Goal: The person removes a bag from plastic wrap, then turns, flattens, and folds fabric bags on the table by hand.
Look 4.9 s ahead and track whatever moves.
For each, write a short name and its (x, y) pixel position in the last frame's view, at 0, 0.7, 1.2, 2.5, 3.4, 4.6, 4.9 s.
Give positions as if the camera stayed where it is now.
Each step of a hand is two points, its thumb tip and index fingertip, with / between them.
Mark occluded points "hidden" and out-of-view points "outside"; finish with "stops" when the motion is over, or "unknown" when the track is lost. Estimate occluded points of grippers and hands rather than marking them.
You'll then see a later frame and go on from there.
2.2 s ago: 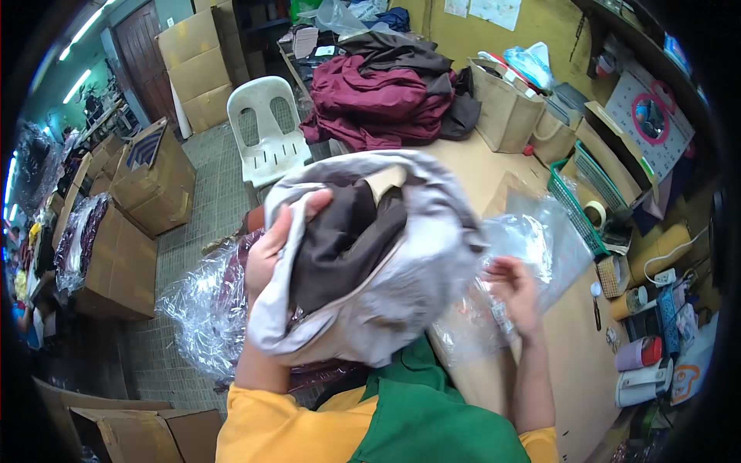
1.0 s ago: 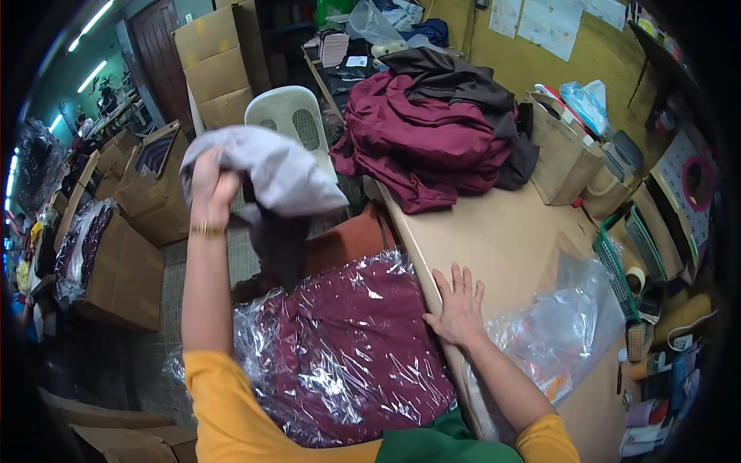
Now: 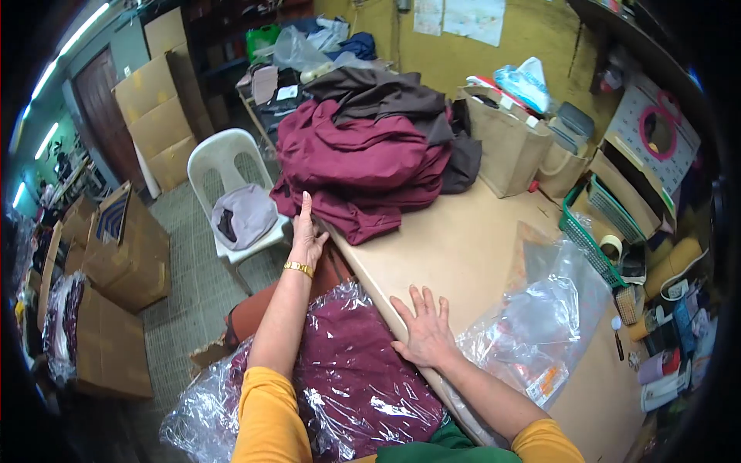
pile of maroon fabric bags: (368, 150) (377, 150) (428, 201) hidden (530, 274) stops
maroon bag with dark lining: hidden hidden hidden (608, 314) (648, 378) (552, 404) (552, 404)
maroon bag with dark lining: hidden hidden hidden hidden hidden (504, 221) (532, 239)
left hand: (305, 194)/(312, 204) (349, 180)/(347, 185) (473, 239)/(469, 243) (636, 151)/(604, 123) (607, 408)/(620, 416) (489, 232)/(482, 212) (528, 282)/(520, 243)
right hand: (396, 343)/(396, 298) (398, 341)/(399, 296) (395, 355)/(400, 307) (677, 329)/(671, 339) unknown

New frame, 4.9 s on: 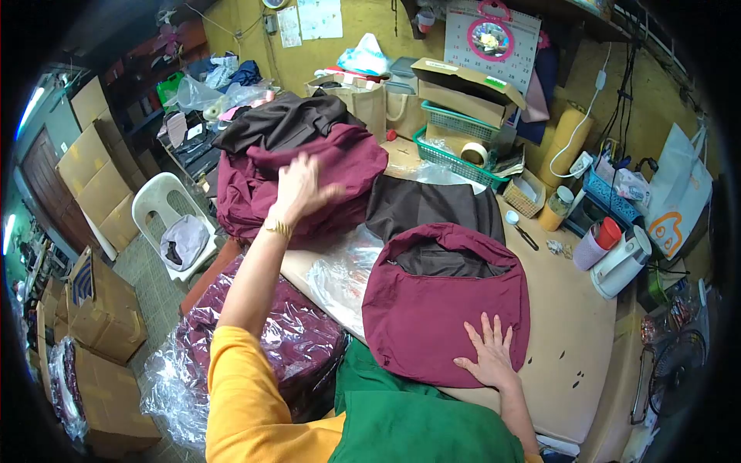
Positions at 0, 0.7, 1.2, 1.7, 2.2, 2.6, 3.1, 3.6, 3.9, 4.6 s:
pile of maroon fabric bags: (295, 174) (295, 174) (295, 174) (295, 174) (295, 174) (289, 185) (303, 195) (313, 188) stops
maroon bag with dark lining: (324, 160) (404, 203) (491, 120) (460, 301) (442, 302) (442, 302) (442, 302) (442, 302) (442, 302) hidden
maroon bag with dark lining: hidden hidden hidden (295, 174) (295, 174) (298, 195) (322, 212) (439, 323) (460, 140) (444, 306)
left hand: (335, 190)/(316, 165) (329, 162)/(330, 74) (323, 88)/(319, 56) (430, 343)/(429, 298) (303, 219)/(286, 192) (330, 215)/(331, 209) (338, 218)/(332, 219) (371, 305)/(378, 249) (322, 55)/(343, 24) (449, 288)/(445, 248)
right hand: (453, 363)/(469, 324) (510, 184)/(508, 144) (614, 139)/(640, 137) (498, 346)/(508, 321) unknown

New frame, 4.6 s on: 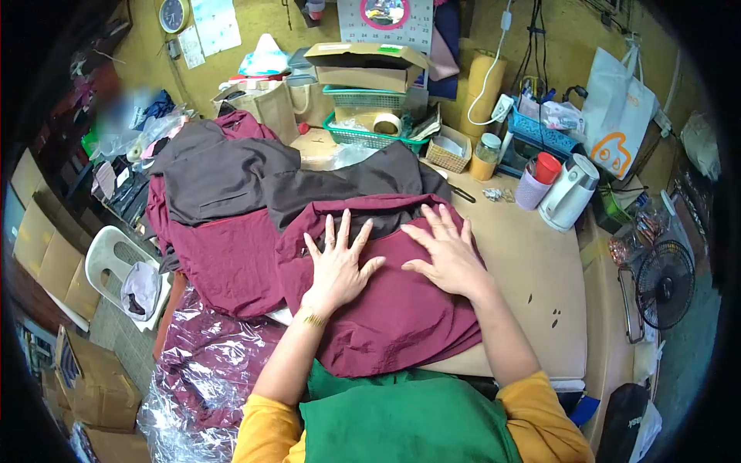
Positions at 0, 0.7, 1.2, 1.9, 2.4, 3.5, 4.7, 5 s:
maroon bag with dark lining: (382, 284) (398, 270) (398, 270) (398, 270) hidden hidden hidden hidden
maroon bag with dark lining: (229, 237) (229, 237) (221, 232) (228, 124) (396, 269) (402, 271) stops
maroon bag with dark lining: hidden hidden hidden hidden (205, 185) (204, 199) (262, 78) (233, 157)
left hand: (381, 265)/(367, 226) (335, 277)/(316, 222) (226, 259)/(229, 235) (129, 249)/(112, 192) (363, 344)/(394, 315) (242, 183)/(237, 184) (135, 42)/(141, 40) outside
right hand: (409, 270)/(412, 232) (410, 347)/(406, 299) (342, 307)/(332, 229) (392, 9)/outside (465, 260)/(461, 224) (345, 237)/(358, 160) (397, 7)/(391, 11) (336, 52)/(314, 53)

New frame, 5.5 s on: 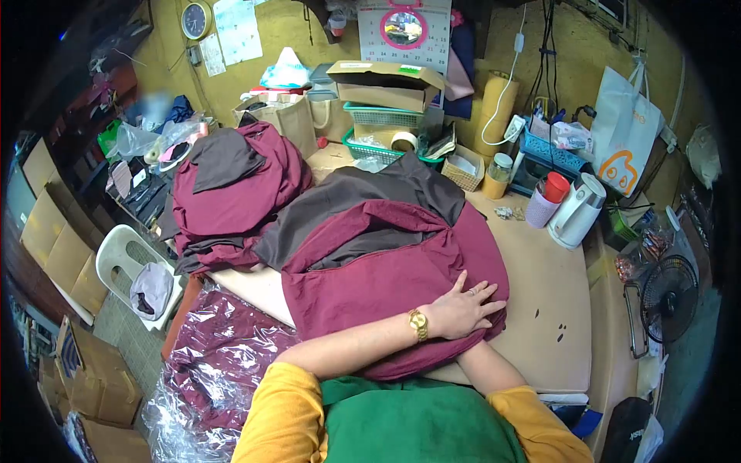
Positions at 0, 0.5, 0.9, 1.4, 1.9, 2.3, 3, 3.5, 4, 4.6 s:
maroon bag with dark lining: (388, 284) (392, 282) (388, 289) (365, 196) (401, 274) (394, 289) (394, 289) (394, 289) (394, 289) hidden
maroon bag with dark lining: (234, 185) (234, 185) (234, 185) (234, 185) (234, 185) (234, 185) (277, 257) (302, 173) (349, 84) (412, 277)
left hand: (487, 326)/(501, 301) (357, 224)/(337, 183) (368, 336)/(389, 319) (273, 131)/(252, 100) (412, 247)/(401, 213) (284, 213)/(292, 195) (363, 277)/(355, 247) (182, 144)/(187, 133) (199, 130)/(197, 86) (400, 381)/(411, 346)
right hand: (416, 303)/(407, 284) (429, 267)/(420, 258) (480, 270)/(473, 253) (462, 180)/(449, 136) (423, 289)/(427, 235) (417, 295)/(424, 246) (358, 238)/(345, 228) (375, 94)/(372, 81) (500, 54)/(489, 45) (503, 267)/(492, 251)

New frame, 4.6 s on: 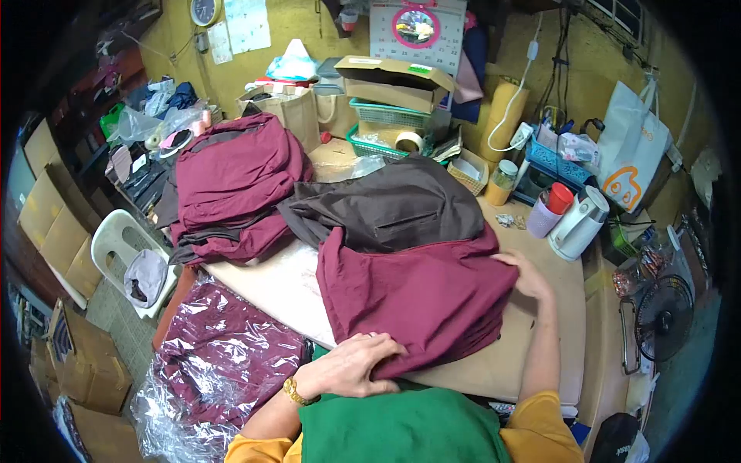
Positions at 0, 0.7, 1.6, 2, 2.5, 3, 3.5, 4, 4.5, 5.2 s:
maroon bag with dark lining: (411, 284) (393, 282) (393, 282) (393, 282) (393, 282) (393, 282) hidden hidden hidden hidden
maroon bag with dark lining: (237, 174) (229, 167) (243, 144) (342, 242) (338, 153) (342, 205) (410, 269) (417, 285) (406, 284) (406, 284)
left hand: (393, 388)/(405, 353) (239, 200)/(244, 189) (281, 160)/(286, 149) (293, 311)/(299, 295) (280, 210)/(280, 195) (456, 173)/(460, 166) (517, 254)/(524, 238) (430, 284)/(436, 232) (346, 193)/(355, 172) (248, 157)/(245, 159)
right hand: (502, 276)/(493, 259) (455, 298)/(453, 265) (380, 249)/(379, 186) (426, 275)/(419, 270) (376, 100)/(365, 105) (338, 305)/(337, 277) (425, 298)/(399, 299) (425, 260)/(438, 198) (440, 280)/(448, 229) (379, 244)/(362, 208)

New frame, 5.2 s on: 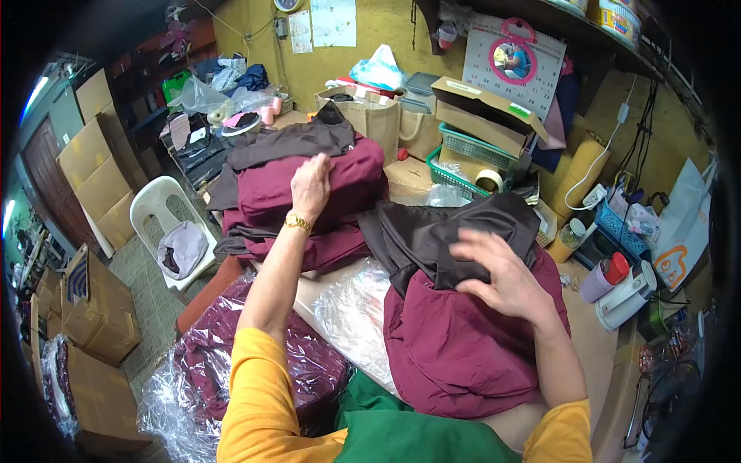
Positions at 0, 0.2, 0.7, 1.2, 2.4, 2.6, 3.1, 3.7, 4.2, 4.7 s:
maroon bag with dark lining: (310, 179) (352, 206) (403, 180) (401, 115) (509, 332) (481, 330) (472, 335) stops
maroon bag with dark lining: hidden hidden hidden hidden (317, 178) (317, 178) (317, 178) (416, 196) (471, 180) (512, 71)
left hand: (331, 165)/(327, 166) (419, 228)/(422, 212) (237, 132)/(256, 104) outside (505, 406)/(520, 340) (461, 419)/(487, 362) (354, 224)/(364, 213) (421, 174)/(438, 160) (431, 141)/(424, 113) outside
right hand: (463, 298)/(456, 258) (441, 238)/(427, 196) (501, 145)/(492, 139) (483, 168)/(505, 190) (569, 365)/(576, 317) (510, 310)/(522, 269) (527, 308)/(538, 272) (485, 252)/(506, 190) (500, 131)/(490, 97) (664, 98)/(658, 75)

